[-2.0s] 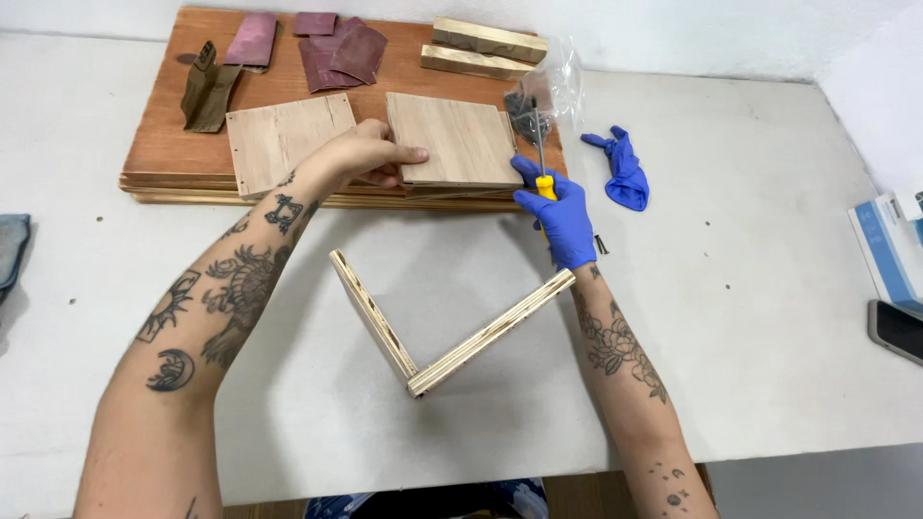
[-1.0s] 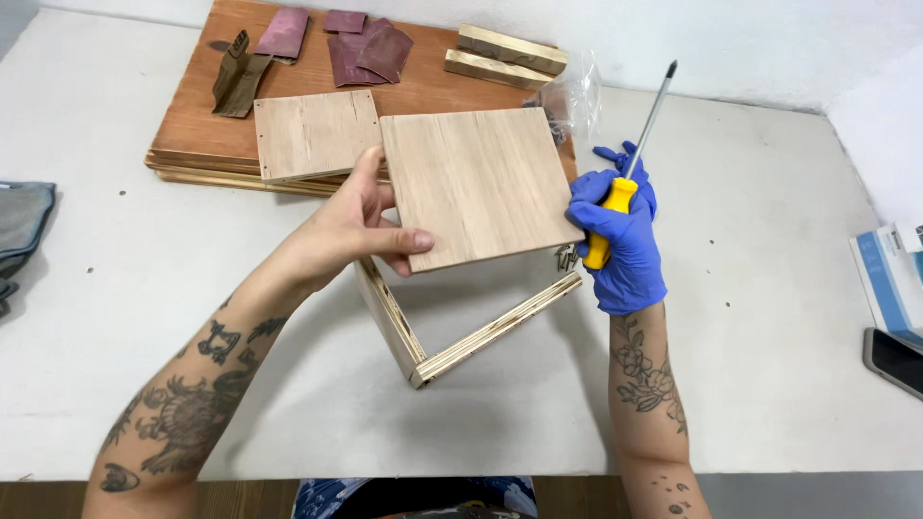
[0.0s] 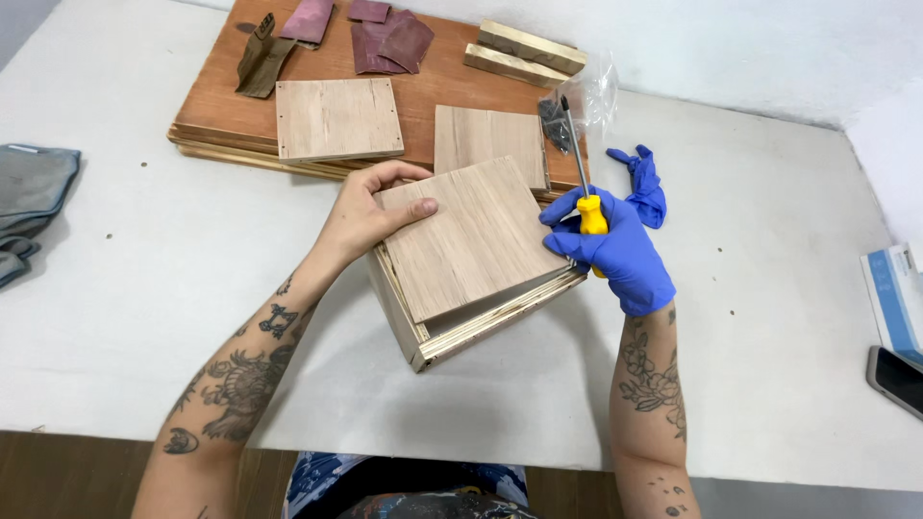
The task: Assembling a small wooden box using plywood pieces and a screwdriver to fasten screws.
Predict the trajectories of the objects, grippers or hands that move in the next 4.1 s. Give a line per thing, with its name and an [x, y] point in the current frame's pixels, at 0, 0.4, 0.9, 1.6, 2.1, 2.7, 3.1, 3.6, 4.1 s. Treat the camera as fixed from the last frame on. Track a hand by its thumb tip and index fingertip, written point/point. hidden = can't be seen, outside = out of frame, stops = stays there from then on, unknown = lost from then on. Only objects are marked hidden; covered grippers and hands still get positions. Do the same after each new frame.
yellow-handled screwdriver: [587, 195] [586, 194] [570, 196] [553, 203] [557, 203] [552, 204] [555, 203] [566, 207] [565, 214]
L-shaped plywood box corner: [440, 343] [440, 343] [440, 343] [440, 343] [436, 346] [431, 346] [429, 345] [411, 335] [379, 317]
left hand: [434, 206]/[431, 178] [429, 206]/[423, 177] [426, 205]/[422, 177] [424, 206]/[430, 187] [420, 203]/[428, 191] [416, 203]/[424, 194] [415, 204]/[425, 194] [422, 194]/[427, 182] [434, 173]/[440, 167]
right hand: [549, 242]/[559, 214] [548, 243]/[558, 212] [542, 250]/[546, 198] [542, 248]/[537, 202] [546, 240]/[540, 207] [542, 243]/[537, 208] [545, 241]/[538, 206] [556, 245]/[547, 198] [558, 251]/[550, 178]

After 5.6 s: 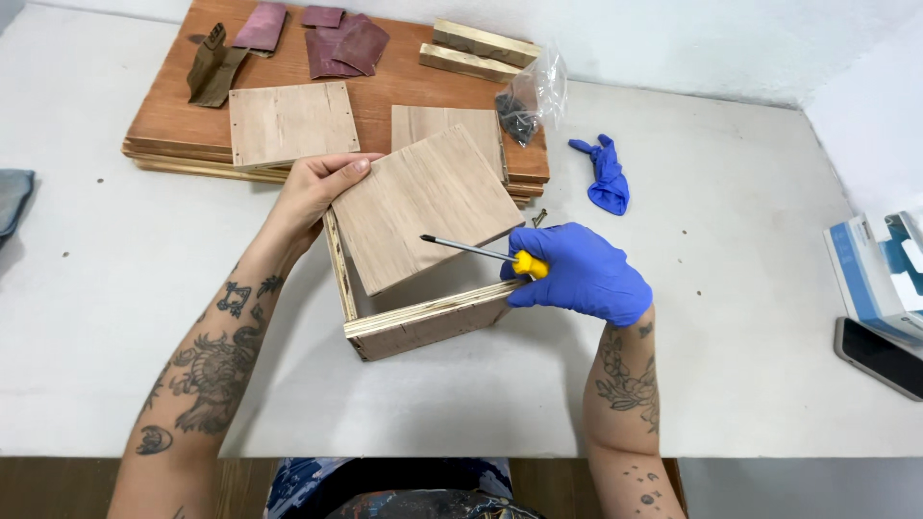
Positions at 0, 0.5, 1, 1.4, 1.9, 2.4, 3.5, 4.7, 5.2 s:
yellow-handled screwdriver: [511, 259] [516, 198] [533, 186] [502, 199] [564, 245] [515, 275] [588, 247] [556, 237] [572, 238]
plain square plywood panel: [424, 209] [408, 61] [449, 193] [424, 235] [425, 240] [418, 247] [391, 249] [385, 250] [382, 248]
left hand: [366, 167]/[372, 160] [414, 125]/[420, 77] [437, 123]/[452, 112] [416, 200]/[427, 193] [417, 207]/[427, 200] [412, 215]/[421, 207] [372, 221]/[379, 211] [364, 225]/[371, 208] [359, 226]/[367, 211]
right hand: [520, 304]/[517, 265] [537, 185]/[504, 209] [520, 209]/[502, 180] [485, 225]/[489, 205] [547, 289]/[549, 259] [514, 318]/[529, 289] [568, 276]/[578, 261] [568, 257]/[565, 247] [565, 263]/[569, 253]

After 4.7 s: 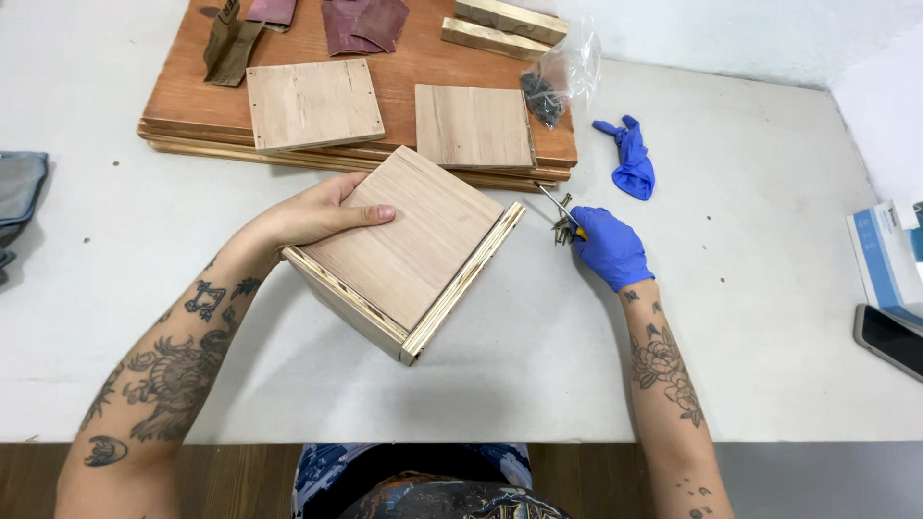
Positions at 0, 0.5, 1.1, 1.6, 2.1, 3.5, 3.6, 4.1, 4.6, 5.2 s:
yellow-handled screwdriver: [573, 222] [590, 223] [514, 345] [521, 338] [516, 340] [577, 353] [572, 359] [572, 365] [559, 369] [544, 365]
plain square plywood panel: [405, 238] [402, 236] [390, 241] [389, 240] [388, 241] [415, 285] [413, 285] [413, 282] [418, 287] [418, 287]
L-shaped plywood box corner: [410, 336] [409, 336] [416, 338] [418, 340] [419, 340] [498, 363] [497, 363] [490, 370] [494, 375] [491, 378]
metal screw: hidden [575, 236] [447, 346] [449, 341] [445, 339] [520, 355] [519, 356] [511, 364] [508, 367] hidden
left hand: [385, 212]/[389, 193] [380, 214]/[385, 196] [369, 219]/[380, 199] [364, 217]/[376, 194] [365, 218]/[372, 192] [377, 293]/[382, 252] [372, 292]/[379, 252] [376, 289]/[378, 241] [380, 289]/[389, 246] [379, 290]/[388, 246]
right hand: [584, 242]/[581, 232] [583, 249]/[588, 239] [459, 358]/[486, 367] [462, 349]/[491, 361] [451, 353]/[479, 355] [528, 357]/[543, 354] [528, 368]/[535, 354] [519, 371]/[539, 366] [516, 365]/[528, 369] [513, 368]/[516, 373]

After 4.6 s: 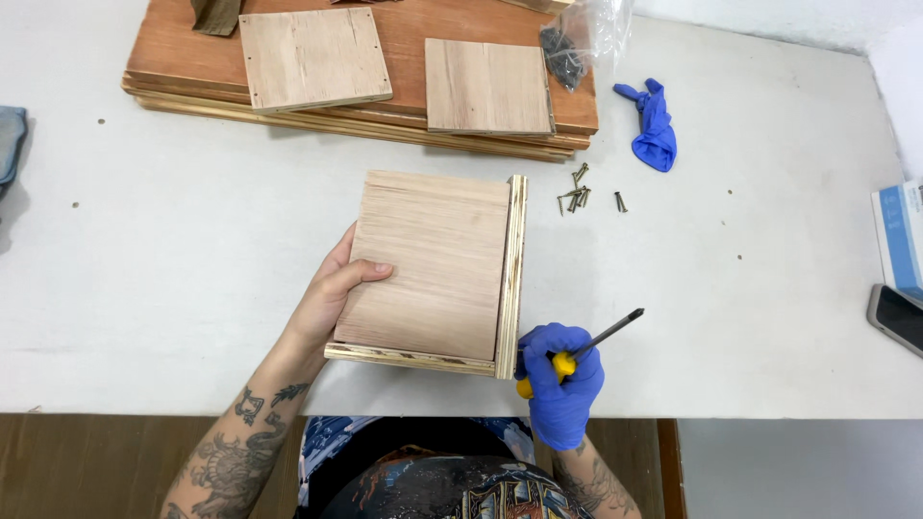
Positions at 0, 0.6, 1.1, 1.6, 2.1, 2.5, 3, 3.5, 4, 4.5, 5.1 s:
yellow-handled screwdriver: [574, 355] [557, 349] [562, 354] [554, 356] [542, 360] [538, 366] [534, 371] [533, 380] [521, 391] [507, 397] [651, 195]
plain square plywood panel: [427, 265] [427, 265] [425, 266] [427, 268] [421, 273] [419, 271] [416, 274] [418, 280] [408, 286] [399, 286] [396, 287]
L-shaped plywood box corner: [503, 356] [501, 359] [500, 361] [498, 367] [492, 376] [490, 381] [485, 380] [482, 386] [468, 398] [450, 404] [449, 400]
metal screw: [521, 350] hidden hidden hidden hidden [506, 375] [504, 376] [501, 385] [489, 397] [468, 403] [472, 400]
left hand: [387, 267]/[396, 220] [386, 268]/[395, 220] [383, 266]/[396, 224] [386, 268]/[397, 221] [377, 271]/[389, 220] [376, 269]/[392, 221] [375, 274]/[390, 230] [376, 275]/[392, 227] [370, 281]/[387, 233] [359, 278]/[381, 233] [351, 279]/[358, 218]
right hand: [529, 348]/[542, 353] [525, 351]/[527, 356] [522, 358]/[525, 354] [516, 355]/[523, 361] [510, 372]/[516, 371] [489, 406]/[514, 370] [477, 400]/[509, 372] [471, 411]/[506, 383] [462, 423]/[495, 394] [447, 423]/[476, 401] [626, 214]/[633, 197]

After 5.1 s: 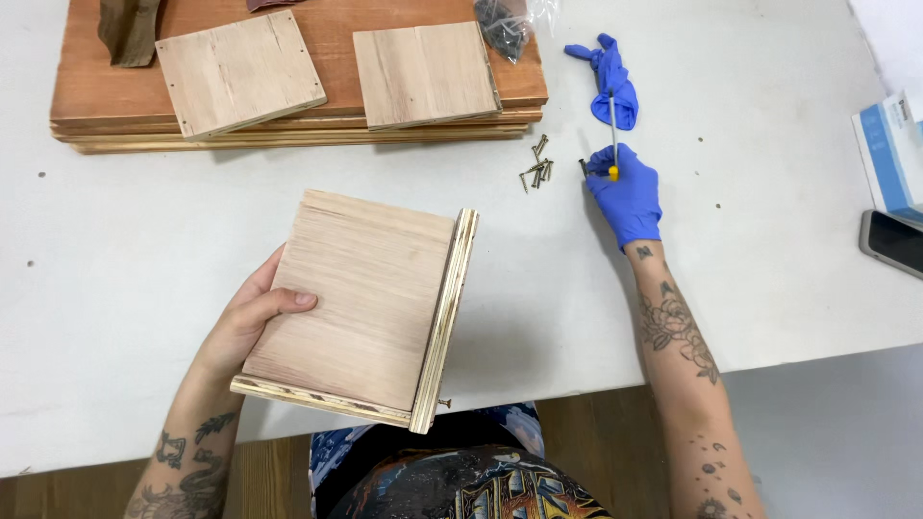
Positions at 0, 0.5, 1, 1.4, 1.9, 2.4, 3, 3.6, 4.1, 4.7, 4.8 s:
yellow-handled screwdriver: [614, 159] [615, 158] [600, 247] [540, 305] [536, 307] [537, 306] [534, 305] [536, 310] [563, 279] [498, 102] [494, 101]
plain square plywood panel: [356, 298] [355, 299] [354, 298] [353, 301] [357, 302] [355, 301] [354, 303] [292, 241] [277, 191] [287, 150] [292, 155]
L-shaped plywood box corner: [421, 405] [420, 405] [420, 406] [419, 409] [426, 406] [431, 407] [431, 406] [430, 385] stops
metal screw: [584, 169] [588, 167] [545, 219] [474, 303] [470, 308] [468, 309] [468, 308] [472, 307] stops
left hand: [304, 299]/[308, 234] [303, 299]/[305, 235] [302, 300]/[305, 235] [304, 301]/[308, 234] [305, 302]/[309, 237] [305, 304]/[312, 234] [301, 305]/[310, 237] [247, 256]/[239, 202] [239, 158]/[253, 149] [243, 125]/[265, 143] [249, 126]/[273, 146]
right hand: [592, 183]/[596, 164] [595, 180]/[601, 170] [536, 273]/[560, 262] [485, 314]/[496, 310] [463, 317]/[486, 314] [471, 316]/[495, 310] [467, 316]/[490, 308] [468, 315]/[486, 304] [496, 318]/[513, 283] [474, 135]/[482, 93] [475, 135]/[479, 94]

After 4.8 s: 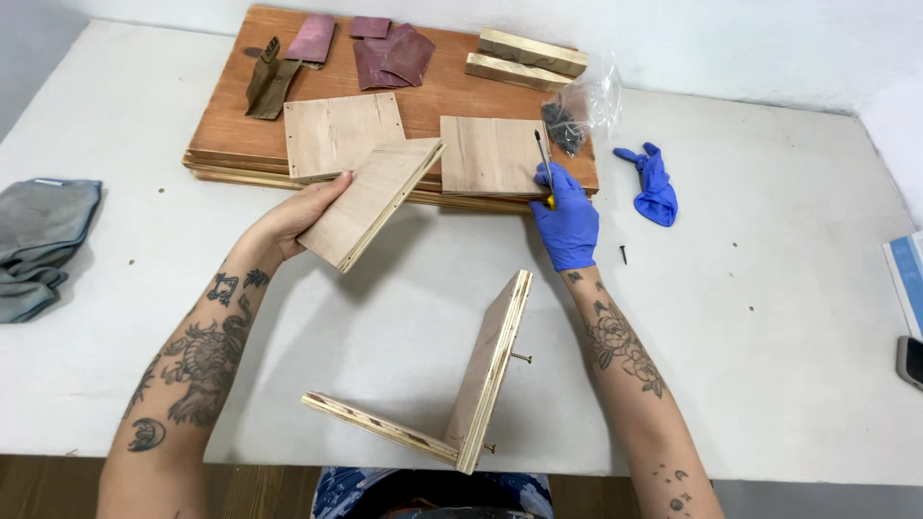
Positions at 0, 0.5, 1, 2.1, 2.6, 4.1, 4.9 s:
yellow-handled screwdriver: [549, 183] [568, 182] [651, 174] [658, 190] [657, 190] [602, 159] [710, 187]
plain square plywood panel: [368, 203] [366, 206] [364, 213] [466, 160] [483, 135] [503, 133] [503, 133]
plywood panel with a rough edge: [496, 156] [504, 154] [542, 143] [635, 130] [639, 134] [562, 205] [579, 212]
left hand: [341, 175]/[353, 194] [343, 175]/[354, 197] [337, 184]/[349, 205] [429, 166]/[422, 142] [445, 167]/[426, 136] [490, 187]/[510, 149] [473, 233]/[509, 206]
right hand: [528, 209]/[537, 176] [533, 181]/[547, 172] [591, 162]/[609, 159] [652, 166]/[656, 149] [656, 165]/[656, 150] [604, 181]/[593, 162] [644, 209]/[663, 189]

